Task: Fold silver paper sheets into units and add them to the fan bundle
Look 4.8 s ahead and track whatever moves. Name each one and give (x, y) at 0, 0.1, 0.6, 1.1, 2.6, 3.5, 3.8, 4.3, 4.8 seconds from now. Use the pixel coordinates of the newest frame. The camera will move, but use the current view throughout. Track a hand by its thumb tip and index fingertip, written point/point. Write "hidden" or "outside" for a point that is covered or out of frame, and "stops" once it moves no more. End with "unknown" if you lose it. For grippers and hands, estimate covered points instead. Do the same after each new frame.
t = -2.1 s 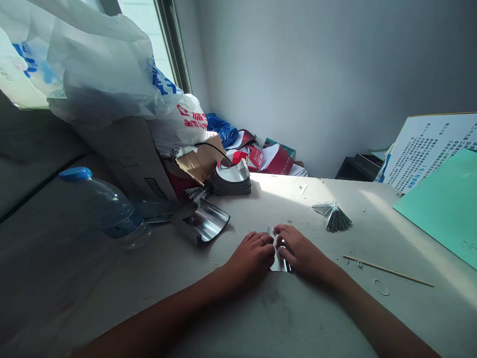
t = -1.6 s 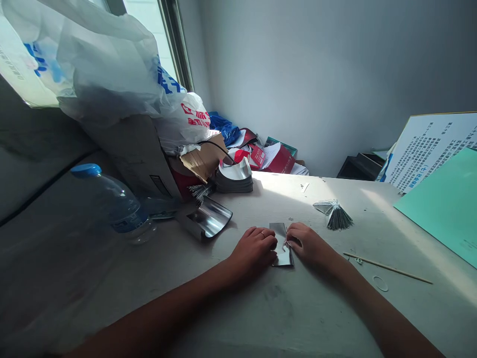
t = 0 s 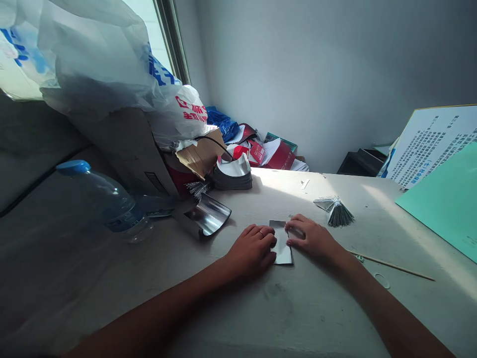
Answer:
silver paper sheet: (281, 243) (281, 243) (280, 243) (280, 244) (273, 243) (273, 231) (274, 235) (272, 238) (267, 244)
left hand: (274, 255)/(276, 249) (273, 256)/(276, 249) (275, 261)/(274, 250) (274, 261)/(275, 249) (261, 248)/(261, 246) (253, 239)/(258, 242) (256, 240)/(258, 247) (249, 238)/(256, 242) (262, 237)/(258, 235)
right hand: (288, 241)/(285, 231) (288, 248)/(285, 229) (288, 245)/(286, 237) (287, 258)/(282, 227) (286, 250)/(289, 248) (298, 243)/(289, 245) (295, 244)/(289, 250) (294, 250)/(286, 256) (282, 259)/(271, 267)

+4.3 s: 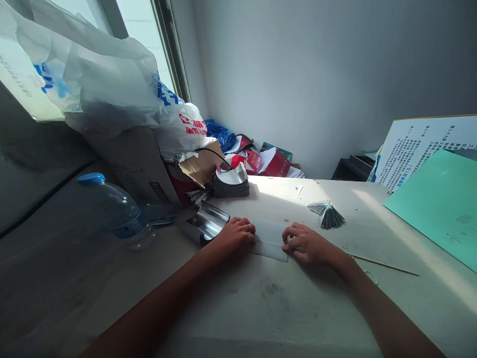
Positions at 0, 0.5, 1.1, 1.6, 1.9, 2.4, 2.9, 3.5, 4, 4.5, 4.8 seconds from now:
left hand: (248, 243)/(255, 246) (260, 241)/(256, 239) (272, 254)/(262, 237) (273, 255)/(264, 236) (271, 255)/(266, 237) (263, 252)/(262, 238) (263, 245)/(261, 235) (261, 244)/(259, 237) (260, 243)/(259, 239) (254, 241)/(258, 240) (260, 250)/(266, 247)
right hand: (290, 253)/(283, 258) (278, 261)/(268, 268) (283, 244)/(288, 242) (275, 234)/(276, 226) (270, 242)/(262, 231) (269, 254)/(260, 239) (269, 254)/(265, 248) (266, 259)/(263, 249) stops

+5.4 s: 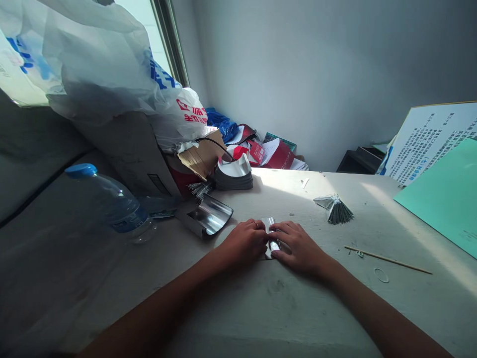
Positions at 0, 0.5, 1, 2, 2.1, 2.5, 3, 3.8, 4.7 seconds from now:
silver paper sheet: (271, 240) (272, 240) (271, 240) (272, 239) (273, 241) (274, 240) (272, 239) (268, 241) (273, 258)
left hand: (266, 245)/(271, 245) (268, 248)/(266, 253) (269, 250)/(265, 253) (272, 251)/(270, 240) (273, 253)/(270, 241) (271, 252)/(269, 243) (271, 254)/(266, 238) (271, 250)/(264, 239) (264, 250)/(268, 245)
right hand: (275, 253)/(267, 239) (275, 249)/(269, 238) (278, 239)/(271, 240) (277, 238)/(270, 228) (278, 240)/(270, 226) (280, 253)/(272, 222) (279, 261)/(272, 224) (276, 248)/(286, 249) (279, 260)/(284, 253)

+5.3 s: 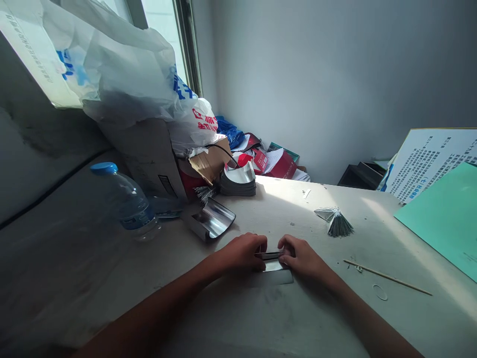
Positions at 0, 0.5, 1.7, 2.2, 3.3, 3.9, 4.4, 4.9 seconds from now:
left hand: (262, 269)/(262, 258) (272, 269)/(276, 271) (263, 264)/(266, 263) (263, 264)/(270, 258) (265, 262)/(267, 257) (266, 262)/(276, 254) (265, 263)/(270, 259) (264, 261)/(269, 260)

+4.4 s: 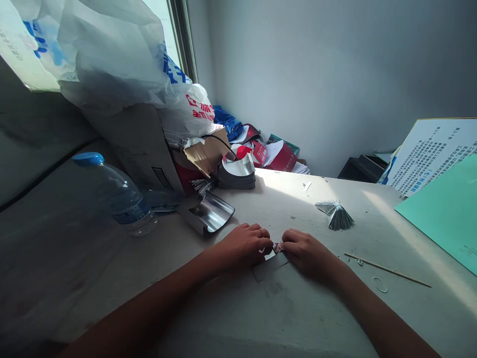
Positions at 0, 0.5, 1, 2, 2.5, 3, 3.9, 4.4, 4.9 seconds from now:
silver paper sheet: (271, 260) (271, 258) (273, 257) (273, 256) (274, 253) (274, 256) (271, 252) (263, 251) (265, 248)
left hand: (264, 257)/(270, 253) (264, 255)/(269, 254) (266, 256)/(271, 254) (264, 256)/(278, 252) (264, 256)/(274, 251) (264, 260)/(276, 250) (259, 272)/(266, 251) (258, 268)/(266, 249) (261, 260)/(261, 251)
right hand: (283, 249)/(282, 255) (285, 249)/(283, 257) (285, 251)/(283, 257) (284, 247)/(280, 252) (292, 248)/(290, 255) (290, 251)/(275, 243) (287, 243)/(280, 239) (268, 270)/(267, 261) (274, 254)/(275, 262)

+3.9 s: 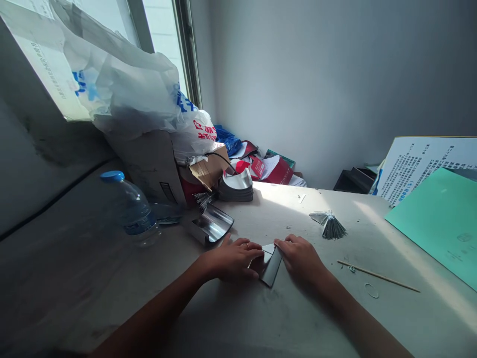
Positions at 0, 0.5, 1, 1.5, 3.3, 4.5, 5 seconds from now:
silver paper sheet: (270, 262) (262, 261) (264, 258) (267, 251) stops
left hand: (258, 280)/(265, 260) (258, 277)/(265, 259) (260, 270)/(260, 260) (264, 261)/(261, 259) (258, 261)/(258, 265) stops
right hand: (285, 252)/(278, 249) (267, 279)/(266, 270) (272, 263)/(274, 270) (275, 263)/(271, 267) (275, 254)/(283, 262) (280, 256)/(283, 260) (283, 257)/(283, 259)

